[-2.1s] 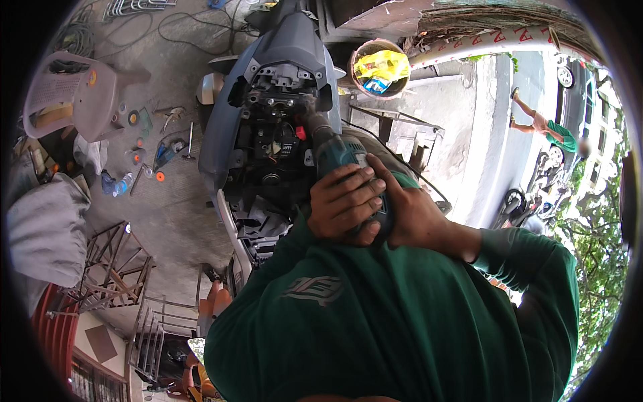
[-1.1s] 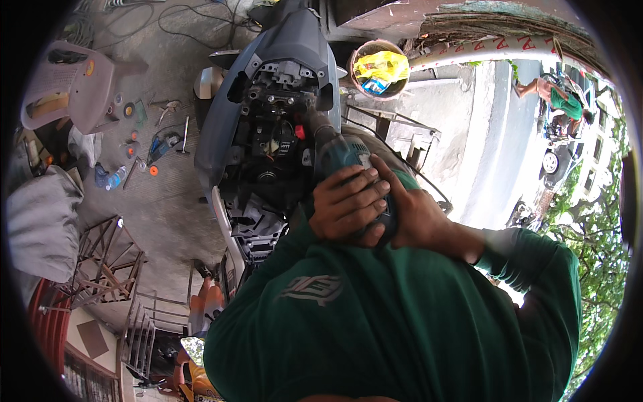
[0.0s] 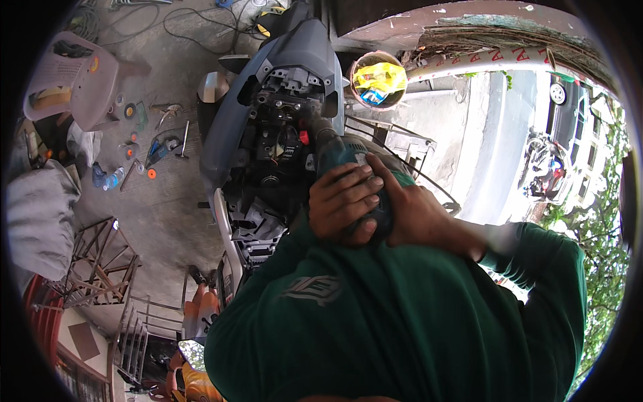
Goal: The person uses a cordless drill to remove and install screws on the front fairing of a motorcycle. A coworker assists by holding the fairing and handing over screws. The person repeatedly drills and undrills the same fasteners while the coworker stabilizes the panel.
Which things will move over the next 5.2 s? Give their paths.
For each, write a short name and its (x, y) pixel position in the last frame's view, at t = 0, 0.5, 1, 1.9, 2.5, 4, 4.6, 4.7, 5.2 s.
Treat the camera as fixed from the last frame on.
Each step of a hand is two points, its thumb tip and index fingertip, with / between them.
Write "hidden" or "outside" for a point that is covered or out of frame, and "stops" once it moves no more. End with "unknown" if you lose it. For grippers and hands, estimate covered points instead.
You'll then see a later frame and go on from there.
left hand: (371, 220)/(370, 196) (366, 220)/(366, 195) (364, 223)/(366, 198) (366, 225)/(367, 200) (372, 225)/(373, 200) (375, 226)/(375, 200) (376, 216)/(375, 190) (377, 215)/(375, 190) (374, 207)/(375, 183)
right hand: (383, 235)/(378, 155) (379, 237)/(375, 153) (378, 241)/(374, 156) (378, 241)/(374, 156) (383, 239)/(377, 157) (387, 241)/(378, 159) (392, 232)/(380, 150) (389, 232)/(379, 150) (391, 226)/(379, 142)

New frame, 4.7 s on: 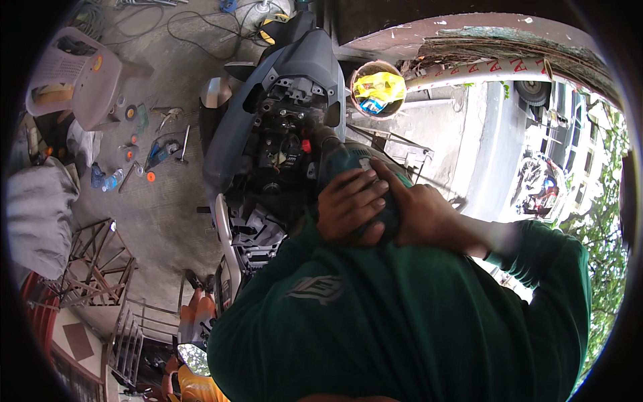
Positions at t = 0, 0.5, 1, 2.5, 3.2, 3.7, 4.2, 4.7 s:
teal power drill: (344, 161) (341, 159) (341, 156) (354, 167) (350, 174) (342, 172) stops
left hand: (378, 222)/(376, 199) (376, 215)/(376, 192) (376, 213)/(375, 192) (398, 224)/(394, 205) (381, 235)/(380, 214) (364, 235)/(366, 213) stops
right hand: (388, 240)/(380, 159) (391, 233)/(380, 152) (387, 232)/(379, 153) (404, 233)/(390, 167) (394, 241)/(382, 169) (381, 244)/(373, 167) stops

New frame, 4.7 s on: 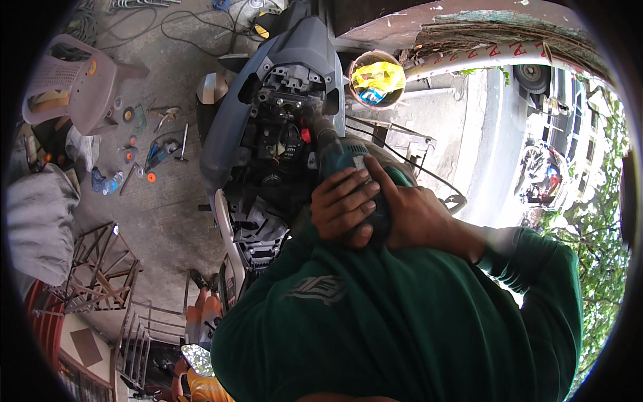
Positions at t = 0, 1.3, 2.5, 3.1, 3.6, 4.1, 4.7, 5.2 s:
teal power drill: (341, 157) (349, 152) (350, 147) (342, 146) (343, 145) (353, 145) stops
left hand: (365, 225)/(367, 201) (385, 217)/(385, 191) (388, 210)/(386, 185) (381, 207)/(378, 183) (387, 208)/(382, 185) (397, 208)/(394, 182) stops
right hand: (386, 236)/(376, 156) (406, 231)/(383, 144) (408, 223)/(384, 140) (397, 227)/(383, 145) (394, 223)/(382, 142) (405, 222)/(396, 145) (404, 229)/(393, 151) (402, 229)/(390, 147)

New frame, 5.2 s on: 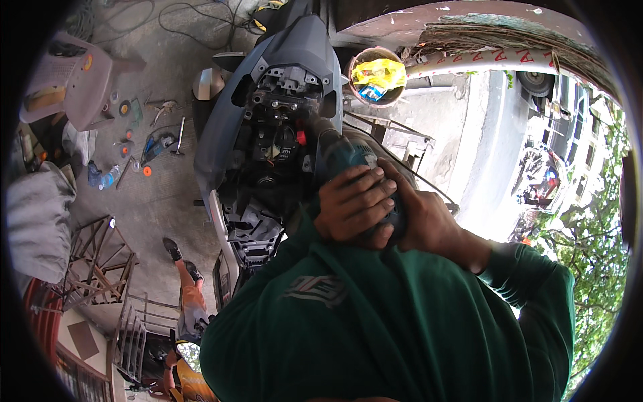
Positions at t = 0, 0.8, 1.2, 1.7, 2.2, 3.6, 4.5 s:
left hand: (390, 225)/(386, 198) (386, 220)/(384, 193) (389, 212)/(387, 186) (393, 207)/(391, 181) (395, 217)/(392, 191) (379, 229)/(380, 203) (382, 227)/(379, 199)
right hand: (395, 239)/(387, 157) (398, 234)/(387, 150) (408, 221)/(388, 144) (404, 219)/(386, 136) (406, 234)/(390, 151) (394, 242)/(383, 162) (392, 240)/(382, 157)

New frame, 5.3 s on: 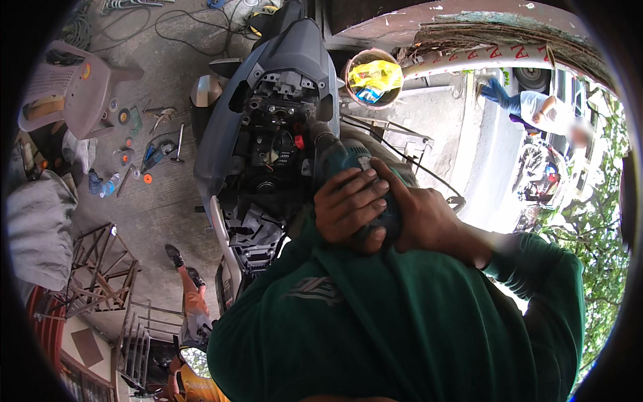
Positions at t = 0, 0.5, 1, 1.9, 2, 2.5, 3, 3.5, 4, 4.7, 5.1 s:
teal power drill: (343, 160) (345, 156) (345, 152) (344, 147) (344, 146) (347, 156) (351, 160) (346, 166) (346, 172) (343, 189) (329, 188)
right hand: (393, 242)/(380, 157) (395, 235)/(381, 151) (398, 229)/(382, 146) (396, 222)/(384, 140) (396, 224)/(384, 142) (394, 225)/(389, 147) (393, 219)/(383, 153) (387, 232)/(383, 162) (397, 236)/(363, 175) (393, 248)/(363, 183) (389, 240)/(345, 174)

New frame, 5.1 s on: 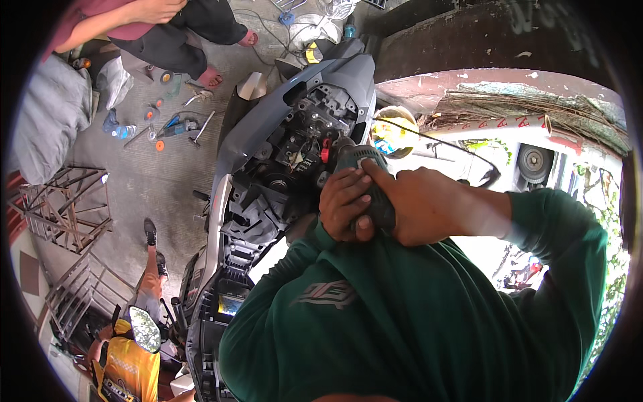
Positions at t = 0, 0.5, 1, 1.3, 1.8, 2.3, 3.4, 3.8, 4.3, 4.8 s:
teal power drill: (360, 163) (367, 177) (369, 187) (374, 205) (389, 230) (443, 200) (423, 191) (423, 191) (423, 174) (441, 191)
left hand: (366, 215)/(364, 198) (373, 217)/(376, 201) (375, 229)/(380, 216) (397, 249)/(399, 237) (425, 268)/(426, 260) (352, 169)/(336, 154) (353, 169)/(338, 158) (353, 166)/(339, 156) (354, 164)/(337, 153) (359, 199)/(350, 178)
right hand: (400, 222)/(374, 160) (380, 240)/(388, 170) (375, 257)/(388, 193) (380, 268)/(397, 208) (399, 282)/(411, 233) (444, 234)/(445, 204) (427, 213)/(420, 197) (426, 216)/(421, 198) (429, 191)/(416, 179) (441, 222)/(443, 191)

